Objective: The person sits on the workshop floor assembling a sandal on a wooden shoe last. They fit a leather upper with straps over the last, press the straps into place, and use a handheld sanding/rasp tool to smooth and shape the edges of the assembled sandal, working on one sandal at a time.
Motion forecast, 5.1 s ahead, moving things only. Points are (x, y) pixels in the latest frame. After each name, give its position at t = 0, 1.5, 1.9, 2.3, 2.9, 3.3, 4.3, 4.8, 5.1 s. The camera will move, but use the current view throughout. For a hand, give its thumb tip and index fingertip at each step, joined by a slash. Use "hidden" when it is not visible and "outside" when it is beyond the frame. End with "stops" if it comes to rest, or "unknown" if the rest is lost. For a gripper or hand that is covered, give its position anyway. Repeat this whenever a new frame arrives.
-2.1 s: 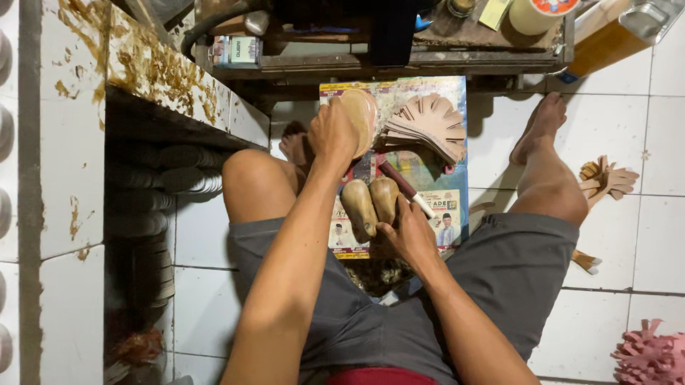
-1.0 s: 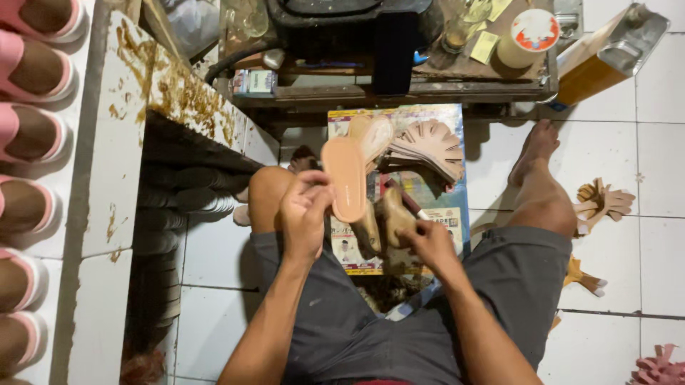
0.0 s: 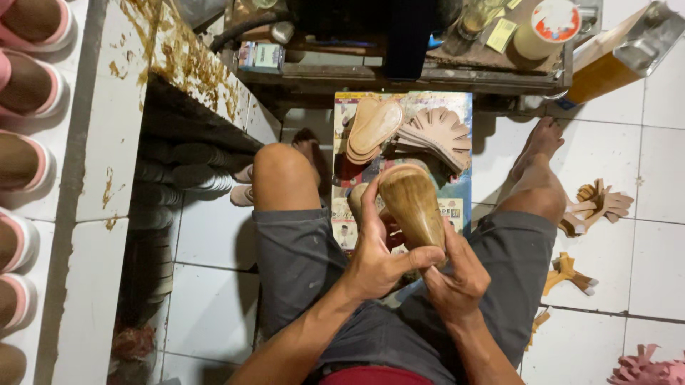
wooden shoe last: (412, 209) (457, 129) (479, 196) (466, 211) (506, 358) (447, 230) (406, 244) (405, 319) (395, 350)
tan insole: (400, 173) hidden hidden hidden (519, 315) hidden hidden hidden hidden
beige fan-shaped leather upper: (439, 133) (534, 116) (540, 203) (523, 217) (442, 290) (495, 238) (412, 229) (411, 293) (401, 324)
left hand: (435, 256)/(392, 173) (475, 139)/(445, 96) (511, 255)/(474, 153) (494, 264)/(458, 165) outside/(519, 300) (466, 279)/(430, 193) (420, 269)/(392, 201) (416, 366)/(424, 281) outside/(417, 317)
right hand: (425, 251)/(446, 219) (548, 121)/(538, 113) (469, 244)/(510, 216) (472, 262)/(502, 234) (559, 345)/(475, 316) (486, 274)/(479, 247) (438, 260)/(438, 243) (424, 304)/(422, 258) (413, 338)/(404, 314)

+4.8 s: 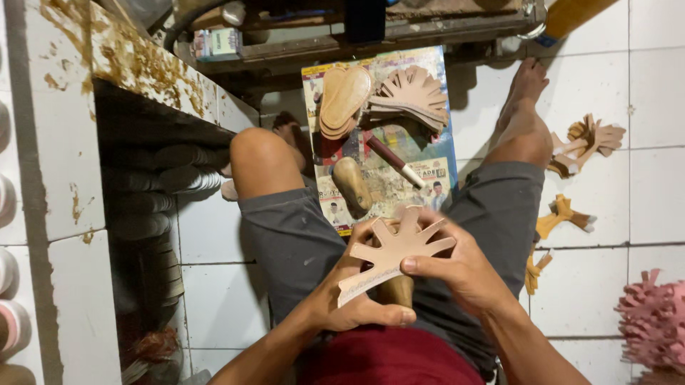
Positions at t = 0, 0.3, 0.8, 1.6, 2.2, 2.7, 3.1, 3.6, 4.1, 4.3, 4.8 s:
wooden shoe last: (394, 280) (387, 311) (380, 352) (381, 367) (378, 370) (377, 373) (377, 377) (362, 382) outside outside outside
beige fan-shaped leather upper: (394, 255) (389, 286) (379, 324) (382, 322) (378, 328) (378, 328) (371, 335) (348, 341) (341, 347) (338, 354) outside
left hand: (408, 321)/(407, 242) (400, 362)/(404, 277) outside/(377, 292) (375, 348)/(372, 310) (369, 357)/(368, 312) (373, 355)/(371, 314) (365, 365)/(360, 321) (339, 367)/(331, 314) (332, 371)/(325, 311) (326, 380)/(323, 325) outside/(324, 350)
right hand: (410, 263)/(405, 219) (402, 296)/(394, 276) (389, 336)/(381, 314) (393, 342)/(379, 311) (387, 348)/(377, 328) (391, 355)/(384, 335) (388, 369)/(385, 307) (389, 348)/(388, 358) (390, 348)/(387, 357) (385, 353)/(377, 358) outside/(310, 318)

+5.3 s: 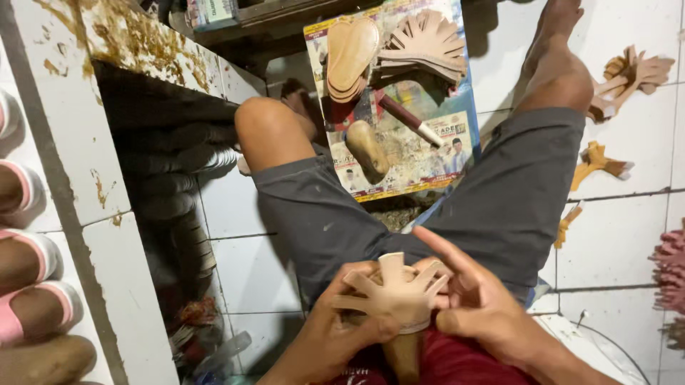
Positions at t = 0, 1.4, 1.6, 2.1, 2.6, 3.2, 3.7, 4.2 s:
wooden shoe last: (401, 332) (396, 297) (394, 304) (431, 323) (455, 352) (459, 345) (411, 328) (411, 333)
beige fan-shaped leather upper: (396, 294) (397, 257) (399, 268) (444, 287) (460, 359) (460, 352) (410, 294) (417, 303)
left hand: (391, 330)/(383, 278) (368, 272)/(384, 248) (372, 276)/(386, 262) (401, 288)/(409, 283) (411, 331)/(428, 303) (406, 319)/(422, 257) (407, 301)/(399, 269) (419, 312)/(413, 287)
right hand: (432, 329)/(411, 234) (407, 275)/(391, 243) (411, 283)/(394, 251) (470, 297)/(437, 263) (491, 358)/(450, 335) (458, 356)/(422, 271) (413, 321)/(406, 240) (416, 261)/(425, 266)

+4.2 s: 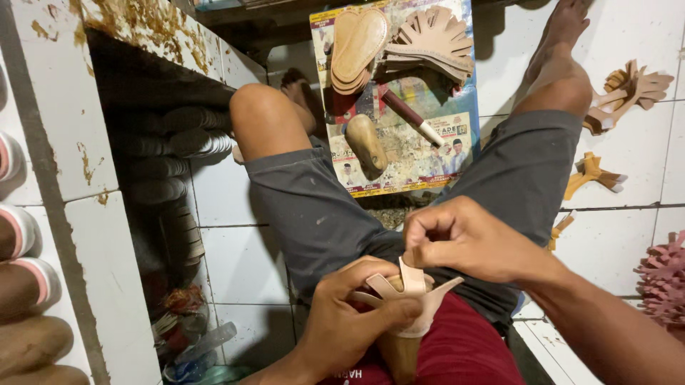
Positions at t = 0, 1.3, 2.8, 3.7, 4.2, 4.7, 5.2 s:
wooden shoe last: (402, 329) (403, 345) (397, 360) (399, 351) (413, 341) (423, 350) (415, 347)
beige fan-shaped leather upper: (410, 299) (410, 326) (394, 348) (401, 331) (422, 302) (436, 324) (421, 322)
left hand: (411, 308)/(406, 283) (410, 348)/(402, 307) (379, 368)/(380, 321) (399, 343)/(400, 300) (432, 321)/(406, 275) (413, 308)/(426, 289) (395, 316)/(408, 304)
right hand: (411, 257)/(420, 262) (442, 319)/(427, 298) (418, 334)/(341, 269) (412, 300)/(404, 290) (448, 334)/(438, 255) (467, 335)/(445, 288) (444, 335)/(454, 223)

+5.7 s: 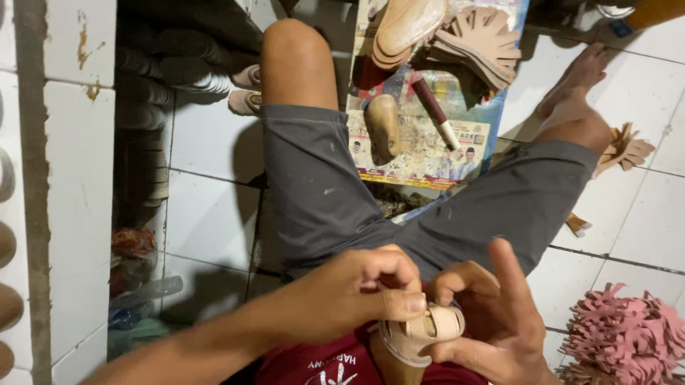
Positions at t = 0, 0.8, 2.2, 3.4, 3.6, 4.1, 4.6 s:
wooden shoe last: (412, 344) (399, 299) (401, 210) (368, 125) (362, 138) (429, 200) (477, 259)
beige fan-shaped leather upper: (424, 327) (411, 271) (416, 188) (375, 113) (373, 120) (437, 174) (487, 253)
left hand: (415, 310)/(420, 298) (409, 280)/(425, 243) (422, 186)/(425, 158) (379, 89)/(389, 90) (376, 91)/(384, 93) (438, 155)/(452, 145) (497, 247)/(511, 247)
right hand: (437, 364)/(495, 243) (424, 278)/(443, 210) (603, 92)/(607, 100) (504, 122)/(507, 134) (505, 148)/(507, 160) (480, 214)/(479, 225) (547, 180)/(545, 187)

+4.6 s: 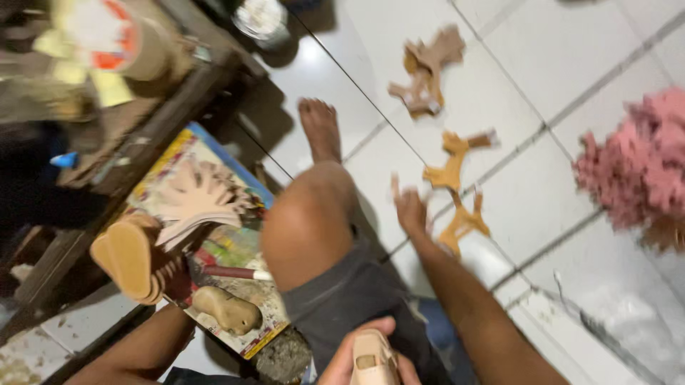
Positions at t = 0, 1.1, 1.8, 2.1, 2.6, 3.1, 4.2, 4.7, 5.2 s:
wooden shoe last: (372, 366) (234, 362) (264, 305) (257, 302) stops
beige fan-shaped leather upper: (371, 356) (207, 353) (249, 294) stops
beige Y-shaped strap: (397, 188) hidden (409, 178) (404, 153) (396, 155) (399, 153) (419, 173) hidden hidden
bunch of yellow white-tipped straps: (455, 158) (455, 158) (455, 158) (455, 158) (455, 158) (455, 158) hidden (450, 205) (476, 291)
single yellow white-tipped strap: hidden hidden hidden hidden hidden hidden (448, 158) outside (493, 353)
left hand: (359, 364)/(385, 329) outside/(193, 341) (262, 297)/(229, 286) (244, 307)/(205, 297) (228, 327)/(217, 307) (303, 303)/(319, 242) (418, 203)/(400, 168) (457, 201)/(456, 190) (380, 275)/(429, 308)
right hand: (392, 176)/(400, 176) (291, 381)/(265, 350) (409, 210)/(414, 204) (384, 178)/(384, 160) (359, 181)/(361, 176) (366, 160)/(361, 145) (453, 144)/(444, 142) outside (572, 354)/(529, 338)

